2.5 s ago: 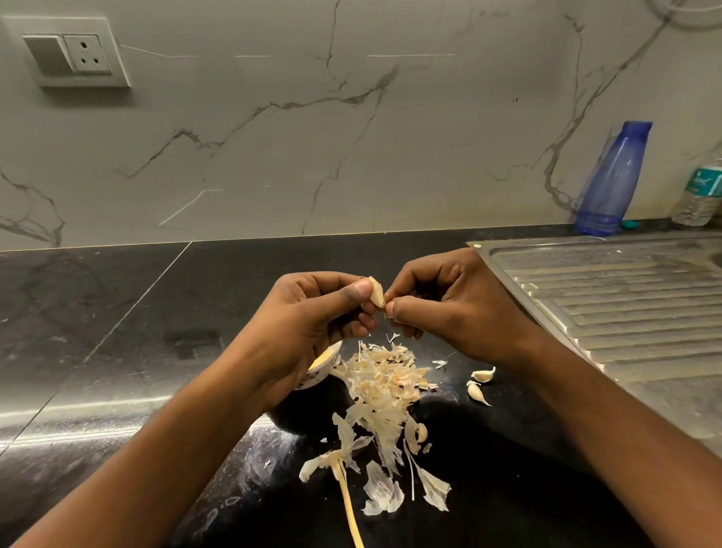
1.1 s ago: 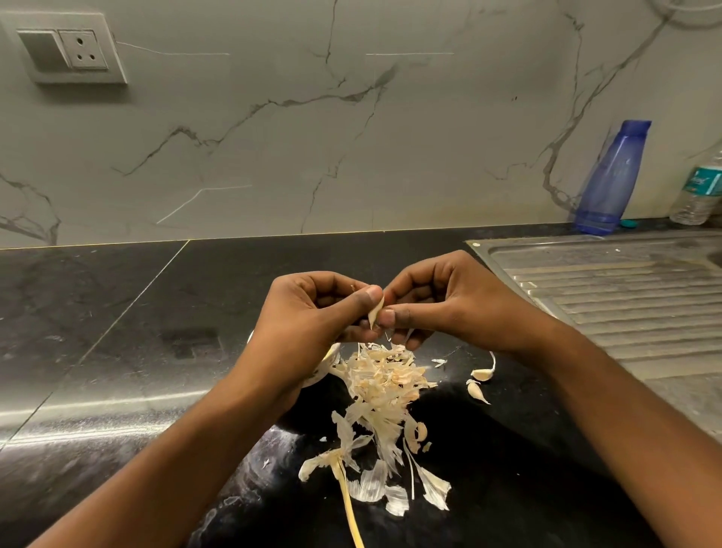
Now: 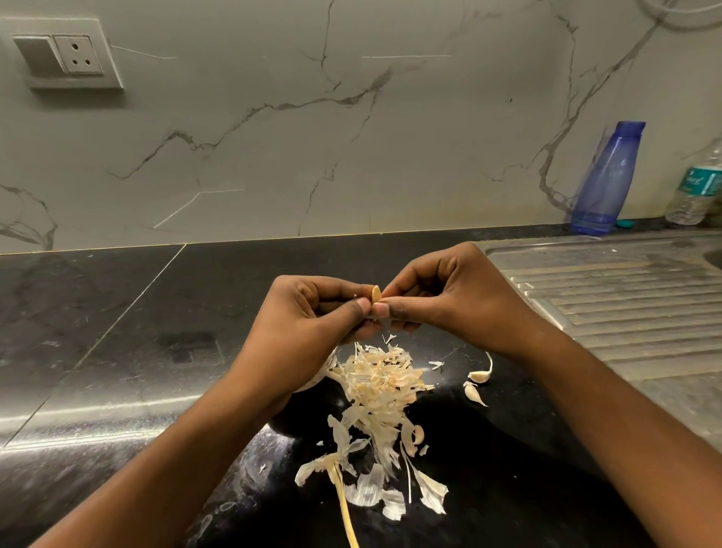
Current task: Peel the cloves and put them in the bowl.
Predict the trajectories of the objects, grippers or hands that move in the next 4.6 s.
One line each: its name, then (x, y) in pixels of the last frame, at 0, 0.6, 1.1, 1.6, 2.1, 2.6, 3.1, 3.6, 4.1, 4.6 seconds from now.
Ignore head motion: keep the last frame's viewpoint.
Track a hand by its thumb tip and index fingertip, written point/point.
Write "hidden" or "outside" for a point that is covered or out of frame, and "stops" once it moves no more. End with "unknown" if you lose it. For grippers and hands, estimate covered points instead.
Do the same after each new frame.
garlic clove: (376, 296) (378, 296) (380, 298) (375, 294) (354, 280) (366, 282) (379, 294) (376, 294) (373, 292) (362, 286)
left hand: (362, 309)/(374, 296) (372, 309)/(380, 285) (374, 309)/(383, 289) (369, 309)/(382, 286) (345, 286)/(357, 271) (364, 304)/(368, 280) (373, 310)/(379, 286) (369, 307)/(374, 283) (369, 309)/(373, 271) (350, 294)/(362, 280)
right hand: (388, 307)/(388, 296) (396, 293)/(388, 297) (394, 293)/(391, 299) (392, 290)/(389, 296) (405, 280)/(404, 295) (402, 284)/(397, 293) (399, 287)/(387, 301) (391, 294)/(381, 300) stops

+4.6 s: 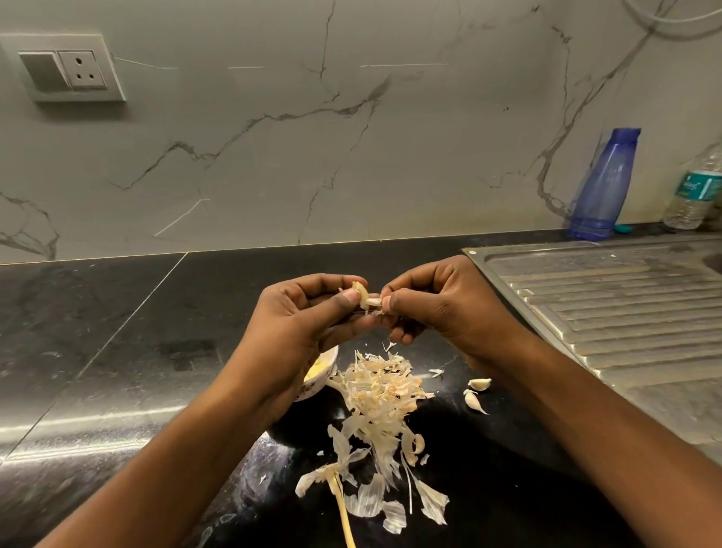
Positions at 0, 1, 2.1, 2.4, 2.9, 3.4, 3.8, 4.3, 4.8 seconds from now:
garlic clove: (361, 295) (369, 289) (380, 294) (372, 285) (359, 279) (374, 297) stops
left hand: (349, 303)/(361, 289) (352, 301)/(363, 283) (363, 309)/(374, 292) (355, 303)/(367, 285) (348, 298)/(357, 281) (365, 318)/(368, 294) (365, 319)/(369, 300) stops
right hand: (389, 301)/(382, 305) (396, 298)/(387, 299) (399, 284)/(387, 289) (403, 284)/(392, 290) (405, 310)/(405, 326) (393, 302)/(390, 302) (394, 303)/(387, 300) stops

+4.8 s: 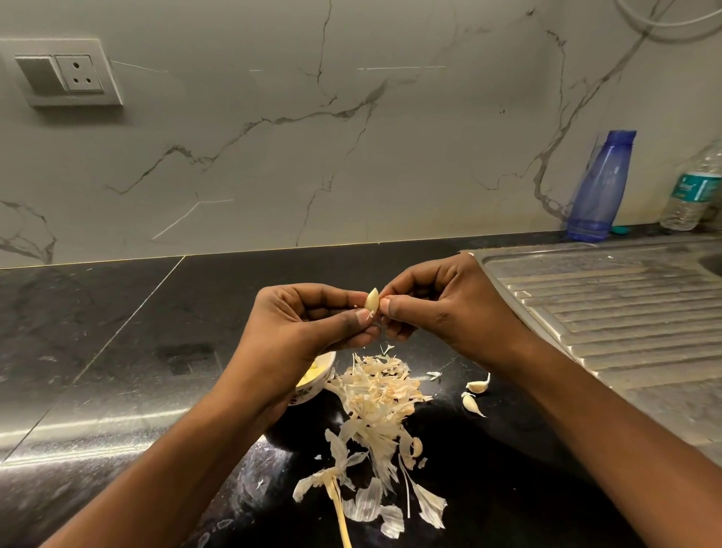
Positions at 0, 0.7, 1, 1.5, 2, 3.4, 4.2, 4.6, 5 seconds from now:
garlic clove: (372, 301) (372, 302) (371, 307) (371, 303) (358, 294) (292, 363) hidden hidden hidden
garlic clove with a long thin tail: (477, 386) (477, 386) (477, 386) (477, 386) (477, 386) (477, 386) (477, 386) (476, 388) (458, 370)
left hand: (361, 324)/(366, 305) (360, 322)/(364, 297) (364, 326)/(367, 304) (360, 319)/(366, 299) (351, 314)/(361, 296) (303, 339)/(302, 338) (374, 350)/(375, 348) (397, 366)/(402, 353) (392, 359)/(396, 351)
right hand: (389, 301)/(383, 300) (387, 306)/(382, 305) (385, 307)/(381, 308) (386, 303)/(382, 303) (393, 295)/(393, 297) (390, 369)/(395, 365) (410, 369)/(413, 368) (468, 383)/(462, 371) (457, 371)/(457, 365)

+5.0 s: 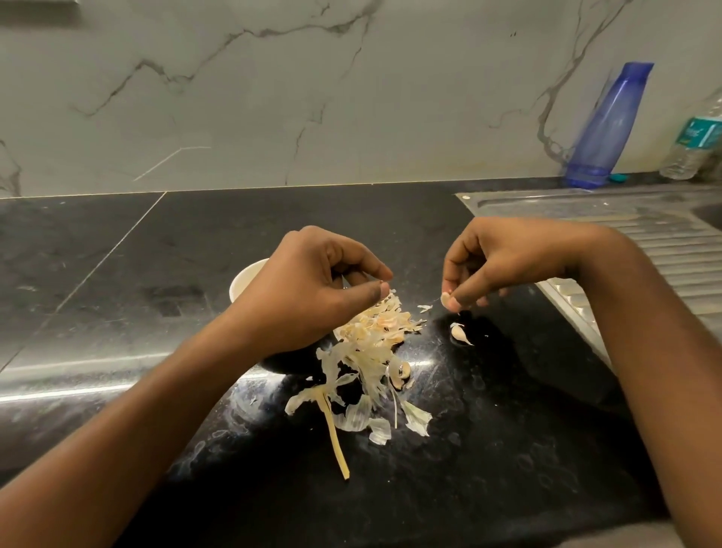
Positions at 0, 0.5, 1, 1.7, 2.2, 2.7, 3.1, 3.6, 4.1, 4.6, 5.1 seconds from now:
garlic clove with a long thin tail: (449, 301) (390, 242) (369, 233) (362, 236) (361, 230) (365, 236) (362, 227) (365, 230) (369, 248) (372, 231) (366, 225)
left hand: (384, 286)/(388, 279) (376, 260)/(381, 252) (361, 247)/(363, 228) (362, 249)/(358, 235) (353, 244)/(353, 228) (357, 249)/(359, 235) (354, 245)/(359, 223) (354, 242)/(361, 225) (362, 255)/(370, 240) (362, 246)/(366, 226) (357, 240)/(360, 223)
right hand: (447, 302)/(448, 297) (405, 255)/(396, 237) (387, 240)/(378, 230) (371, 232)/(368, 234) (376, 230)/(367, 226) (377, 232)/(372, 232) (375, 225)/(371, 225) (381, 239)/(375, 228) (382, 244)/(379, 246) (384, 224)/(380, 228) (382, 229)/(375, 221)

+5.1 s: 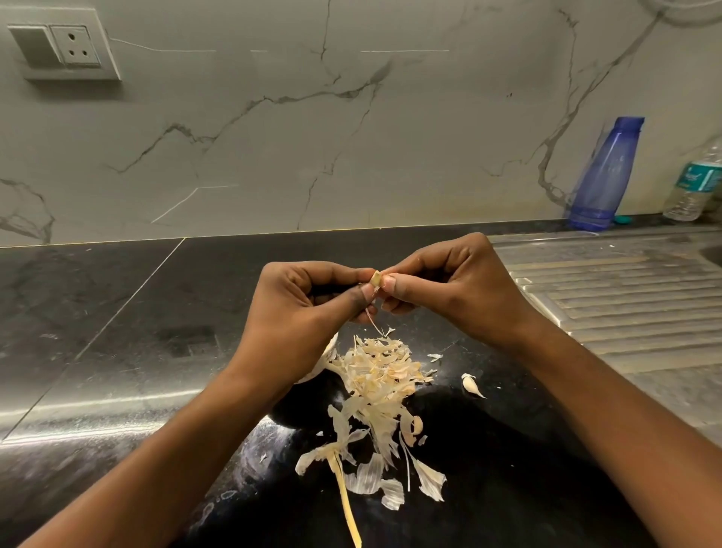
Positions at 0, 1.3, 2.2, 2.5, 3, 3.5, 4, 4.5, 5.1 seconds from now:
right hand: (391, 282)/(384, 274) (393, 271)/(390, 276) (400, 275)/(400, 277) (400, 284)/(392, 277) stops

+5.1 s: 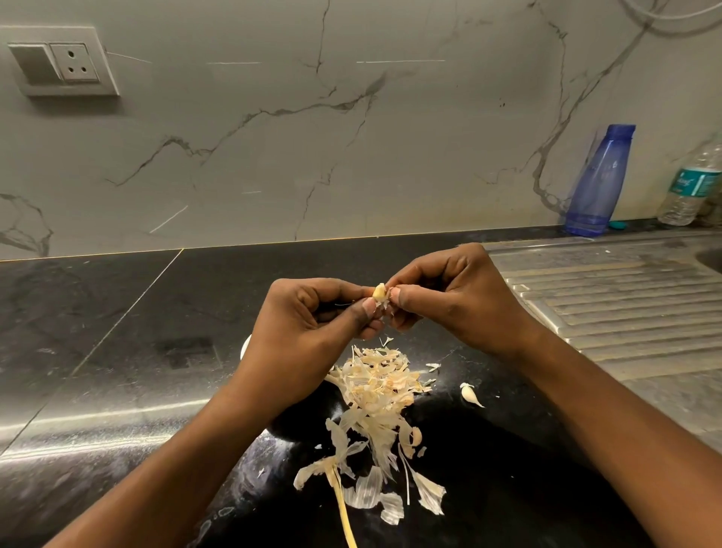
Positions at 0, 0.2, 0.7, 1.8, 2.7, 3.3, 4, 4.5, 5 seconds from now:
garlic clove with a long thin tail: (379, 293) (379, 293) (369, 289) (376, 298) (382, 298) (365, 283) (378, 292) stops
left hand: (367, 311)/(375, 294) (369, 309)/(378, 292) (366, 304)/(372, 291) (370, 308)/(378, 286) (378, 311)/(389, 283) (359, 300)/(366, 283) (358, 302)/(370, 288) stops
right hand: (394, 289)/(386, 291) (391, 288)/(387, 290) (399, 288)/(397, 289) (390, 298)/(382, 293) (398, 290)/(389, 291) (394, 303)/(386, 286) (386, 301)/(381, 289) stops

